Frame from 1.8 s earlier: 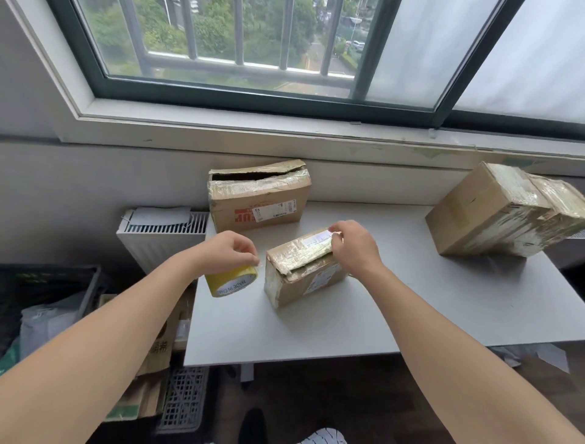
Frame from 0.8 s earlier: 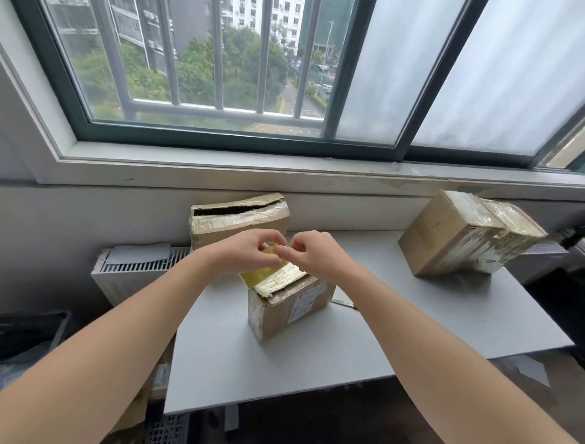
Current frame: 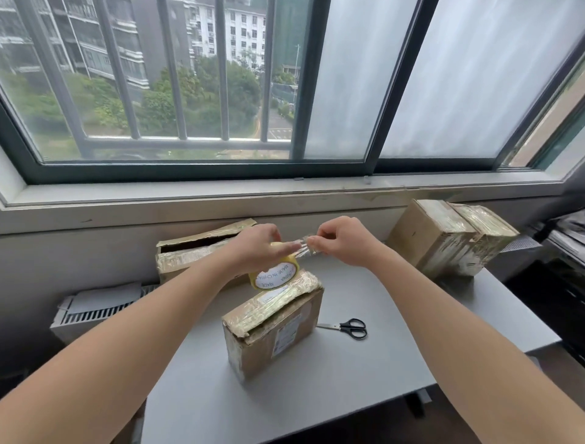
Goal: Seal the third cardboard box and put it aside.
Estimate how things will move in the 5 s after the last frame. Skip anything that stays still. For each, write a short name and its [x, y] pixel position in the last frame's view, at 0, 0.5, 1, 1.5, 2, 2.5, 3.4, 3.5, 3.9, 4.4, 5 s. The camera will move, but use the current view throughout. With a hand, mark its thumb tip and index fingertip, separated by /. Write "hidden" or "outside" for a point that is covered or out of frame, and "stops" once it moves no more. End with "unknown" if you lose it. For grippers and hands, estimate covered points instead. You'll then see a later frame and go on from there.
yellowish packing tape roll: [275, 270] [286, 258] [295, 290] [288, 295] [294, 287] [290, 294] [291, 303] [289, 304] [286, 305] [277, 307] [216, 334]
left hand: [300, 244]/[278, 245] [315, 245]/[302, 244] [314, 276]/[312, 284] [307, 280]/[307, 285] [314, 275]/[317, 272] [312, 279]/[313, 279] [315, 286]/[323, 287] [314, 287]/[321, 290] [314, 287]/[320, 291] [302, 287]/[284, 288] [248, 310]/[221, 323]
right hand: [309, 239]/[323, 251] [337, 248]/[345, 254] [330, 254]/[338, 260] [327, 272]/[332, 279] [327, 275]/[330, 284] [315, 290]/[325, 298] [332, 291]/[322, 289] [323, 286]/[313, 280] [320, 277]/[317, 297] [308, 280]/[306, 295] [310, 282]/[310, 302]

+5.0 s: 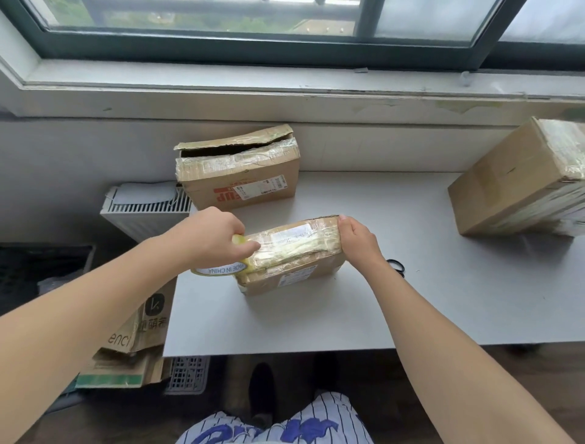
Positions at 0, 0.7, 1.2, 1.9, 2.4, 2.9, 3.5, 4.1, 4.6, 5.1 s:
yellowish packing tape roll: [222, 262] [205, 278] [205, 281] [199, 276] [207, 281] [208, 283] [202, 282] [212, 284] [205, 279] [170, 229]
small cardboard box with white labels: [291, 254] [289, 254] [289, 253] [288, 253] [283, 253] [289, 253] [290, 251] [285, 248] [282, 243] [280, 245]
left hand: [261, 242]/[229, 251] [238, 260]/[214, 271] [238, 259]/[215, 274] [234, 250]/[201, 263] [231, 253]/[211, 272] [231, 253]/[220, 272] [222, 255]/[197, 273] [232, 258]/[207, 278] [221, 250]/[191, 266] [192, 205]/[169, 220]
right hand: [344, 217]/[340, 238] [344, 220]/[338, 240] [344, 218]/[337, 239] [346, 219]/[336, 230] [337, 222]/[331, 212] [255, 234]/[279, 204] [230, 240]/[241, 220] [225, 291]/[236, 224] [233, 279]/[236, 222] [276, 246]/[291, 194]

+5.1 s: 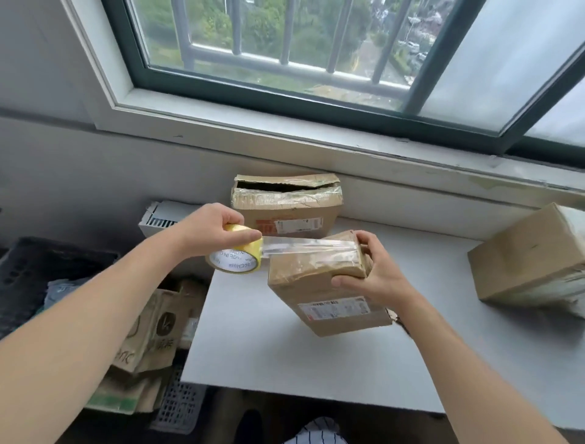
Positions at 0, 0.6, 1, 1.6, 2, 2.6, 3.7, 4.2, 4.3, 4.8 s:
yellowish packing tape roll: [236, 252] [280, 260] [311, 269] [314, 281] [305, 287] [243, 261] [275, 266] [274, 278] [271, 274] [268, 279]
small cardboard box with white labels: [327, 283] [361, 292] [375, 301] [377, 300] [372, 289] [320, 287] [349, 309] stops
left hand: [261, 234]/[235, 244] [310, 250]/[288, 256] [341, 263]/[309, 264] [339, 273]/[310, 277] [330, 275]/[302, 282] [273, 242]/[244, 256] [307, 263]/[273, 265] [302, 274]/[269, 277] [300, 268]/[270, 273] [301, 273]/[267, 276]
right hand: [330, 284]/[344, 237] [383, 305]/[394, 262] [401, 325]/[412, 279] [356, 306]/[397, 258] [320, 303]/[328, 241] [338, 290]/[352, 244] [383, 330]/[399, 292] stops

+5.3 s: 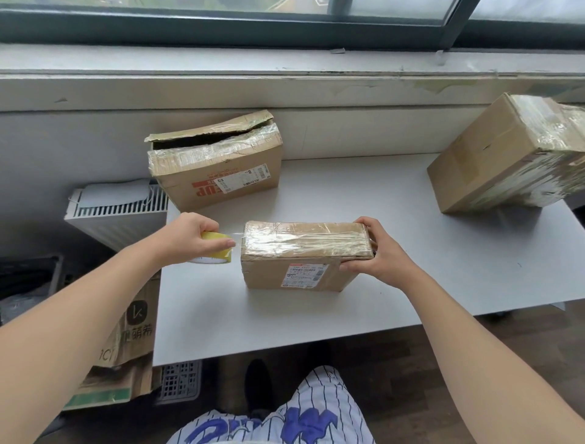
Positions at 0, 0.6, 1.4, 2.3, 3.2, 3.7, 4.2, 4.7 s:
yellowish packing tape roll: [211, 249] [232, 267] [218, 239] [192, 215] [222, 169] [214, 203] [232, 218] [246, 227]
small cardboard box with white labels: [305, 255] [308, 251] [254, 240] [310, 231] [316, 223] [316, 224] [315, 223] [311, 223]
left hand: [234, 241]/[205, 249] [246, 256]/[225, 269] [234, 214]/[208, 238] [216, 194]/[183, 211] [247, 138]/[213, 161] [239, 174]/[210, 198] [246, 195]/[220, 213] [264, 207]/[247, 225]
right hand: [341, 268]/[351, 228] [300, 272]/[318, 226] [259, 260]/[265, 199] [332, 254]/[347, 206] [337, 243]/[354, 199] [337, 245]/[353, 202] [336, 243]/[352, 199] [334, 232]/[357, 185]

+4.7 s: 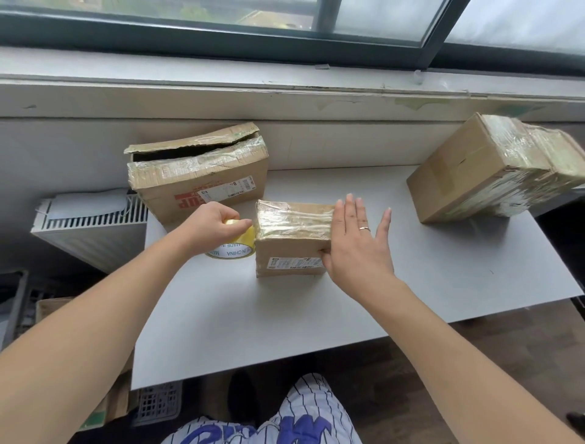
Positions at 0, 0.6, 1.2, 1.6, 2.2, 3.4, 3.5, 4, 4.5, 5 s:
yellowish packing tape roll: [232, 242] [226, 252] [232, 243] [232, 267] [231, 243] [278, 208] [291, 199] [302, 211] [312, 228] [323, 239]
small cardboard box with white labels: [298, 238] [303, 239] [251, 235] [267, 242] [255, 238] [263, 258] [260, 270] [269, 261] [276, 278] [278, 282]
left hand: [250, 221]/[233, 240] [242, 229]/[235, 246] [249, 216]/[221, 241] [259, 237]/[238, 260] [250, 202]/[236, 231] [296, 290]/[269, 266] [299, 293]/[276, 269] [288, 294]/[279, 261] [288, 294]/[279, 283] [254, 295]/[242, 241]
right hand: [321, 246]/[343, 200] [262, 257]/[234, 206] [290, 242]/[277, 186] [311, 242]/[302, 200] [274, 239]/[285, 259] [279, 167]/[296, 201] [280, 157]/[299, 185] [292, 189]/[296, 201] [287, 219]/[292, 217] [270, 232]/[289, 229]

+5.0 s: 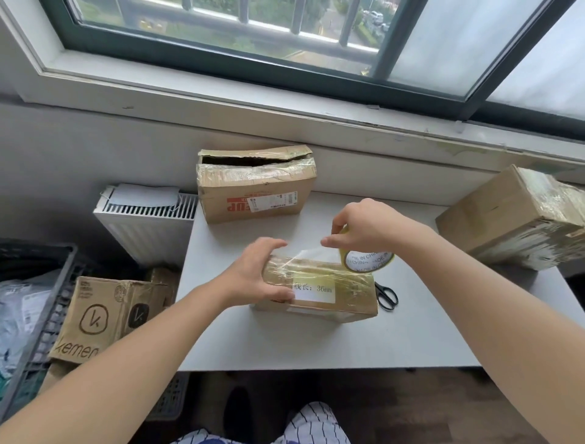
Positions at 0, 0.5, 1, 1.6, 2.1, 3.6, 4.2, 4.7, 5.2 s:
yellowish packing tape roll: [367, 254] [368, 249] [371, 261] [378, 270] [399, 271] [412, 240] [402, 272] [402, 285] [398, 285]
left hand: [295, 295]/[287, 246] [295, 278]/[278, 253] [294, 281]/[277, 256] [269, 255]/[276, 259] [283, 261]/[274, 258] [286, 257]/[275, 258] [276, 257]/[276, 262] [277, 257]/[274, 262] [304, 245]/[287, 253]
right hand: [320, 240]/[336, 240] [330, 237]/[336, 243] [326, 256]/[345, 253] [347, 252]/[379, 259] [357, 258]/[394, 256] [375, 227]/[417, 228] [364, 259]/[401, 256] [366, 265]/[402, 266] [363, 260]/[393, 272]

